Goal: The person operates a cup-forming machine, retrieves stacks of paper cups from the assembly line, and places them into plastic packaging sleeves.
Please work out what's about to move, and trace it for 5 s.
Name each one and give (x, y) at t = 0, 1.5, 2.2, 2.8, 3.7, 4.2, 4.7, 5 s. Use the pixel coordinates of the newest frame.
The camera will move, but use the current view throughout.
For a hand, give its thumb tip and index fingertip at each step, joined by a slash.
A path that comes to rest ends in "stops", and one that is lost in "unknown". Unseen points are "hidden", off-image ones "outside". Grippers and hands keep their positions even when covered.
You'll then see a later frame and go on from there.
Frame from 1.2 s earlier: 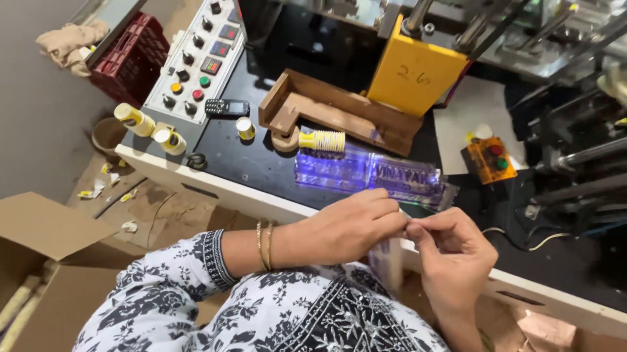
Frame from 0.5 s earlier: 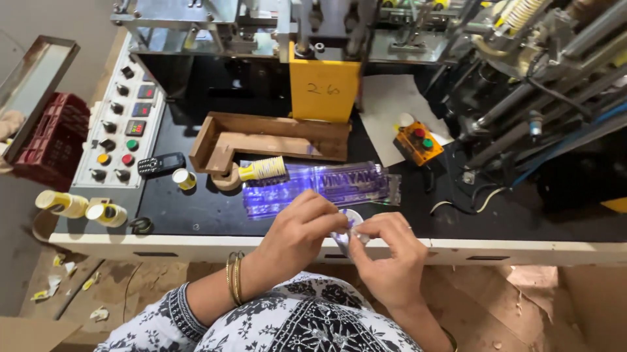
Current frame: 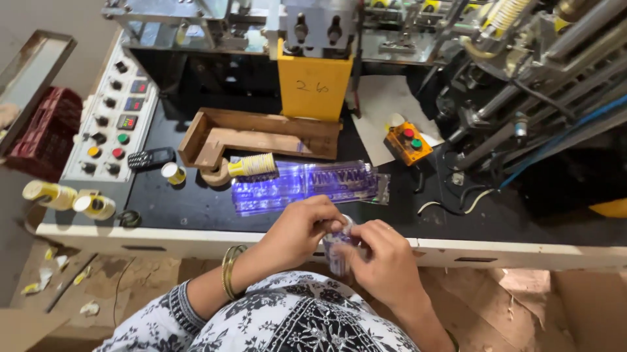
short stack of yellow paper cups: (252, 165) (252, 165) (253, 146) (220, 129) stops
longer stack of yellow paper cups: (504, 17) (504, 17) (504, 17) (504, 17) hidden hidden (566, 4) (302, 138)
left hand: (337, 227)/(341, 223) (162, 228)/(171, 203) (252, 162)/(275, 152) (251, 182)/(267, 162) unknown
right hand: (333, 255)/(348, 235) (287, 227)/(285, 221) (309, 249)/(311, 241) (292, 242)/(297, 233) (399, 288)/(393, 279) (407, 277)/(407, 265) (410, 266)/(409, 256) (374, 250)/(373, 242)

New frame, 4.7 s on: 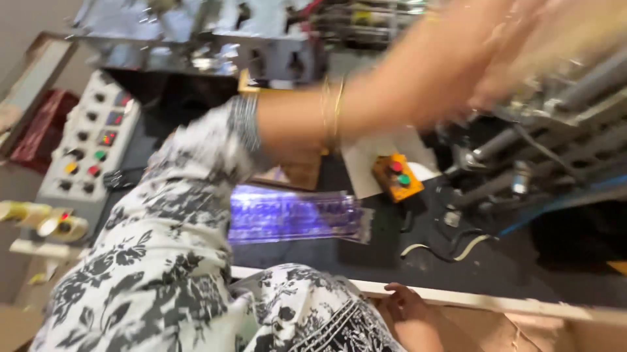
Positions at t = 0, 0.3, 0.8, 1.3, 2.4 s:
longer stack of yellow paper cups: (558, 44) (265, 167) (233, 154) (227, 156) (227, 156)
left hand: (478, 71)/(535, 2) (263, 175)/(296, 179) (258, 165)/(277, 156) (313, 192)/(327, 185) (203, 252)/(202, 239)
right hand: (388, 302)/(389, 289) (346, 285)/(347, 274) (283, 274)/(285, 264) (310, 293)/(315, 284) (284, 274)/(283, 267)

